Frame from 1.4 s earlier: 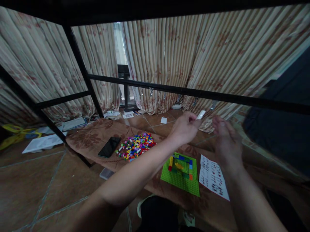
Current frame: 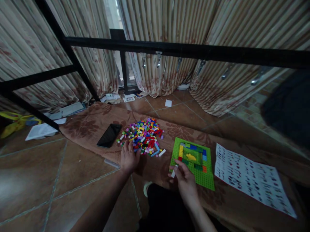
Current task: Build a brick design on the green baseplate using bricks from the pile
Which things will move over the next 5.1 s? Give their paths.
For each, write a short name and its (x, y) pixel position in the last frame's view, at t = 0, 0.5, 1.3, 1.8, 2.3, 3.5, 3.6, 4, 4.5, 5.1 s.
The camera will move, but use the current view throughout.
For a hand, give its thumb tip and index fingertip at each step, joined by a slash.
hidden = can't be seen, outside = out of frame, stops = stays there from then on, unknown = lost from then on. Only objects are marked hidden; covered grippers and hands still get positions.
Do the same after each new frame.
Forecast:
long white brick: (174, 171) (183, 151) hidden hidden hidden hidden hidden hidden hidden hidden
left hand: (139, 149)/(132, 141) (175, 152)/(174, 146) (171, 152)/(170, 152) (163, 153)/(163, 151) (165, 155)/(165, 150) (164, 155)/(165, 153) (164, 155)/(165, 153) (164, 155)/(165, 152) (165, 154)/(166, 152) (162, 156)/(165, 154)
right hand: (175, 165)/(175, 160) (180, 154)/(182, 146) (193, 166)/(188, 161) (192, 155)/(188, 155) (171, 165)/(166, 160) (170, 165)/(164, 161) (170, 165)/(164, 161) (171, 167)/(164, 163) (175, 164)/(170, 159) (184, 156)/(183, 145)

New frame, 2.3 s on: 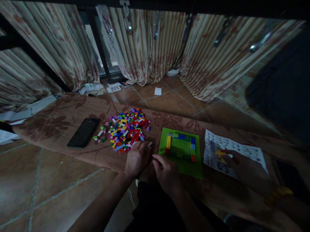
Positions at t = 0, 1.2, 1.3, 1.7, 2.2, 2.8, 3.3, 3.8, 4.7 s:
left hand: (150, 149)/(150, 144) (149, 149)/(150, 146) (149, 150)/(150, 146) (149, 150)/(150, 146) (149, 149)/(151, 146) (147, 151)/(150, 148) (134, 143)/(138, 139) (137, 146)/(140, 140) (171, 145)/(173, 137)
right hand: (156, 161)/(150, 156) (154, 162)/(147, 157) (154, 162)/(147, 158) (156, 163)/(147, 160) (161, 159)/(155, 154) (171, 148)/(169, 136) (157, 147)/(156, 137) (160, 166)/(154, 163) (196, 152)/(194, 147)

